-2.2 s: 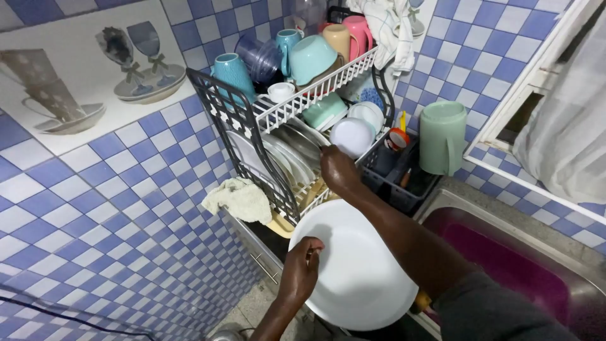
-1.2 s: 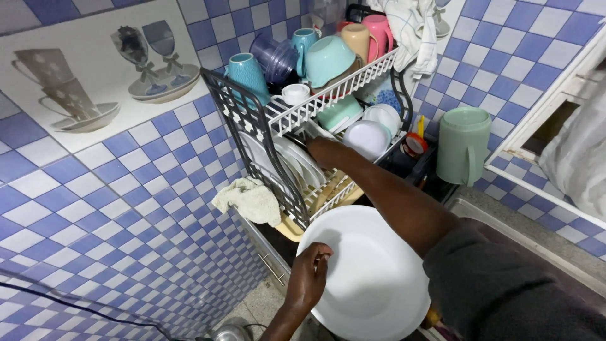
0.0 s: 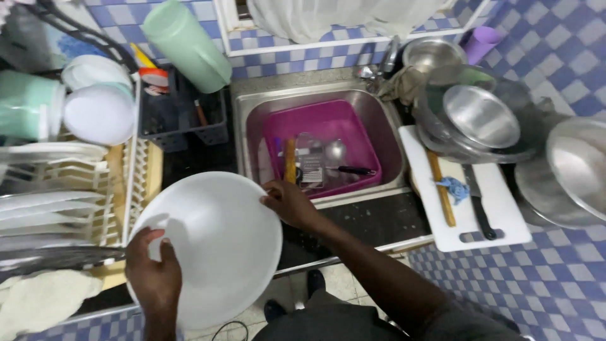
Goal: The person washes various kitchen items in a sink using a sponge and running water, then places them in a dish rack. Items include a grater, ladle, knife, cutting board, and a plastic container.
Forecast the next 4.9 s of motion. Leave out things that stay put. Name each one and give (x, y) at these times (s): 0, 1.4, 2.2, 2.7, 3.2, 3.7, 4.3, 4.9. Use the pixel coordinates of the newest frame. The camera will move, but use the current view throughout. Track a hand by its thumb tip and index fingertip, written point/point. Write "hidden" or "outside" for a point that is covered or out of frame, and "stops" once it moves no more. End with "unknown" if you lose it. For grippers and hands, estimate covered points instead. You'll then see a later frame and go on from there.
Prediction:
yellow wooden rolling pin: (290, 161) (293, 156) (288, 176) (302, 151) (314, 144) (227, 158) (111, 208) (102, 192)
steel ladle with black handle: (339, 169) (339, 169) (339, 169) (339, 169) (339, 169) (339, 169) (339, 169) (328, 174)
left hand: (162, 242)/(160, 232) (301, 165)/(296, 166) (288, 164)/(287, 166) (324, 140)/(314, 138) (319, 137)/(315, 141) (240, 149)/(234, 142) (131, 212)/(119, 211) (118, 204)/(95, 204)
right hand: (261, 199)/(259, 195) (334, 154)/(330, 155) (312, 126)/(309, 126) (316, 160)/(312, 153) (330, 141)/(323, 138) (338, 144)/(331, 140) (317, 154)/(310, 151) (336, 176)/(341, 168)

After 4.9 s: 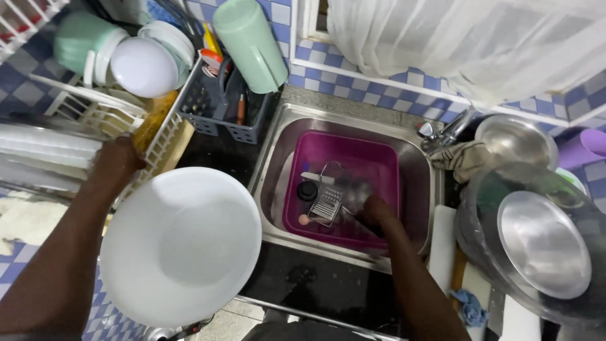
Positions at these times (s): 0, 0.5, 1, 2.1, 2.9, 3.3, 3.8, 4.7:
yellow wooden rolling pin: (137, 142) (129, 159) stops
steel ladle with black handle: (348, 212) (348, 205) (358, 212) (348, 206) (351, 203) (329, 188) (315, 188) (345, 208)
small metal grater: (327, 204) (327, 204) (337, 198) (324, 197) (318, 196) (311, 200) stops
left hand: (146, 158)/(128, 149) (260, 182)/(259, 172) (337, 229)/(334, 225) (321, 209)/(310, 207) (307, 197)/(302, 196) (333, 183)/(332, 186) (316, 185)/(317, 183) (319, 172)/(329, 167)
right hand: (359, 216)/(367, 209) (358, 219)/(362, 217) (370, 222)/(376, 229) (364, 220)/(363, 230) (363, 215)/(365, 225) (341, 218)/(340, 218) (355, 191)/(354, 185) (364, 240)/(358, 229)

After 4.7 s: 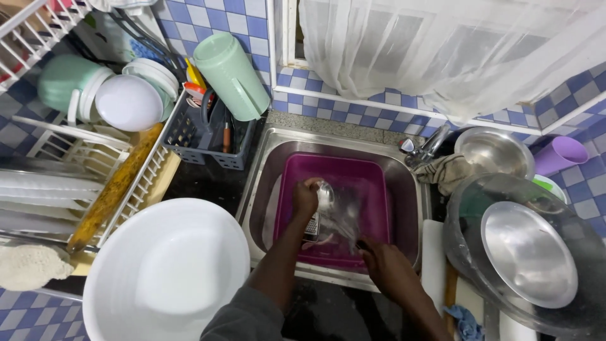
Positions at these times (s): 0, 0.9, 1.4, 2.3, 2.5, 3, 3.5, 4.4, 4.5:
steel ladle with black handle: (339, 220) (295, 174) (126, 59) (190, 80) (192, 81) (188, 91) (184, 103) stops
left hand: (312, 186)/(322, 181) (282, 152)/(290, 155) (118, 41)/(131, 46) (187, 78)/(192, 79) (191, 87)/(187, 80) (217, 98)/(225, 96) (298, 241)/(309, 237) (312, 256)/(318, 257) (308, 258)/(313, 259)
right hand: (360, 251)/(354, 240) (320, 214)/(319, 197) (314, 226)/(311, 214) (352, 254)/(342, 248) (343, 256)/(346, 245) (361, 234)/(363, 242) (338, 235)/(354, 225) (327, 217)/(341, 214) (322, 220)/(331, 215)

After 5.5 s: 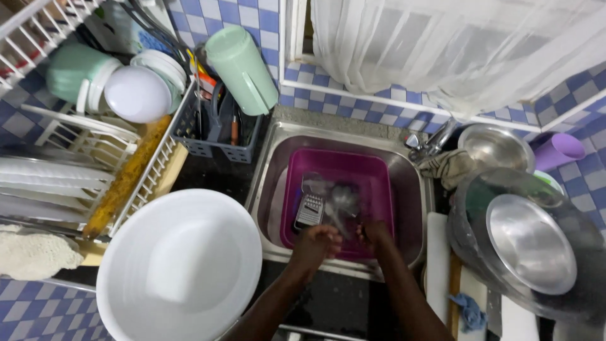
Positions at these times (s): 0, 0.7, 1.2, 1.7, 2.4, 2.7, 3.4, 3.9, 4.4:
bunch of metal spoons: (338, 216) (324, 202) (302, 201) (302, 210) (338, 223) (320, 220) (314, 215) (321, 221) (338, 194)
black-handled knife: hidden hidden hidden hidden (345, 194) (345, 194) (356, 204) (365, 213) (353, 192)
left hand: (327, 231)/(337, 233) (324, 206)/(324, 206) (299, 206)/(307, 202) (307, 217)/(309, 215) (341, 224)/(339, 228) (330, 218)/(324, 219) (319, 216)/(319, 218) (333, 222)/(328, 225) (349, 194)/(358, 194)
right hand: (363, 225)/(360, 227) (353, 226)/(349, 231) (343, 224)/(348, 223) (322, 227)/(332, 229) (350, 241)/(346, 244) (361, 221)/(357, 226) (354, 202)/(355, 204) (373, 223)/(374, 226) (365, 219)/(359, 218)

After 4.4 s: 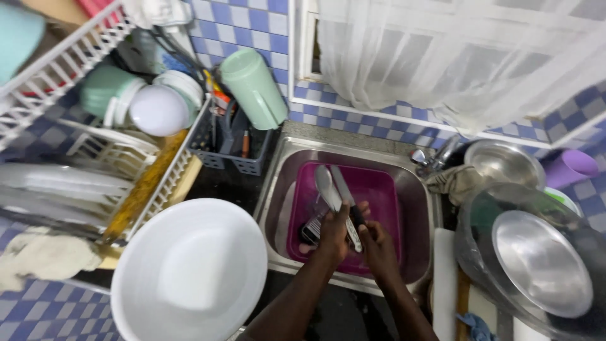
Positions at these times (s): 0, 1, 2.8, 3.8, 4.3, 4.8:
bunch of metal spoons: (336, 202) (218, 118) (253, 130) stops
black-handled knife: (348, 199) (221, 115) hidden hidden hidden hidden
mint green plastic jug: (254, 89) (254, 89) (254, 90) (250, 84) (227, 27) (174, 82)
left hand: (346, 201)/(356, 202) (236, 117)/(232, 114) (289, 112)/(294, 113) (272, 101)/(261, 111) (232, 65)/(226, 67) (176, 95)/(175, 114)
right hand: (362, 226)/(356, 225) (320, 225)/(334, 201) (327, 259)/(323, 255) (349, 255)/(346, 256) (354, 255)/(350, 251) (355, 252)/(352, 251)

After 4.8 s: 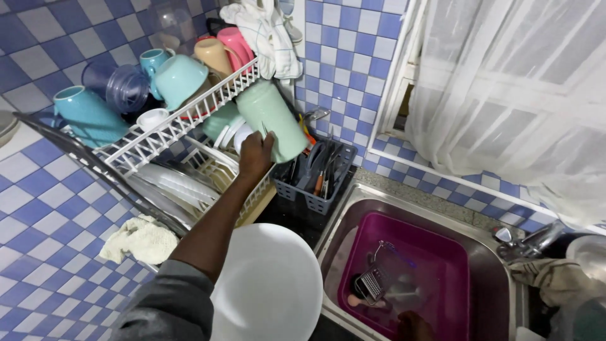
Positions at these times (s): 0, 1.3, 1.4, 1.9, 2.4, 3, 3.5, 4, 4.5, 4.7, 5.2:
small metal grater: (371, 282) (371, 282) (371, 282) (371, 282) (371, 282) (371, 282) (371, 282) (394, 267) (406, 270) (403, 246) (374, 246)
mint green plastic jug: (272, 121) (242, 106) (250, 111) (253, 103) (254, 104) (245, 105) (243, 100) stops
left hand: (270, 132)/(264, 146) (239, 115)/(250, 130) (242, 119)/(250, 132) (231, 112)/(235, 117) (229, 110)/(227, 109) (228, 113)/(225, 108) (226, 113)/(222, 99) (270, 152)/(270, 136) (296, 258)/(308, 248) (313, 239)/(322, 232) (364, 223)/(370, 228)
right hand: (402, 321)/(399, 320) (402, 327)/(403, 325) (404, 327)/(403, 325) (397, 324)/(394, 320) (394, 319)/(391, 318) (393, 321)/(393, 323) (397, 301)/(395, 305) (393, 269)/(398, 269) (412, 293)/(407, 283) (406, 257)/(410, 263) (385, 254)/(392, 251)

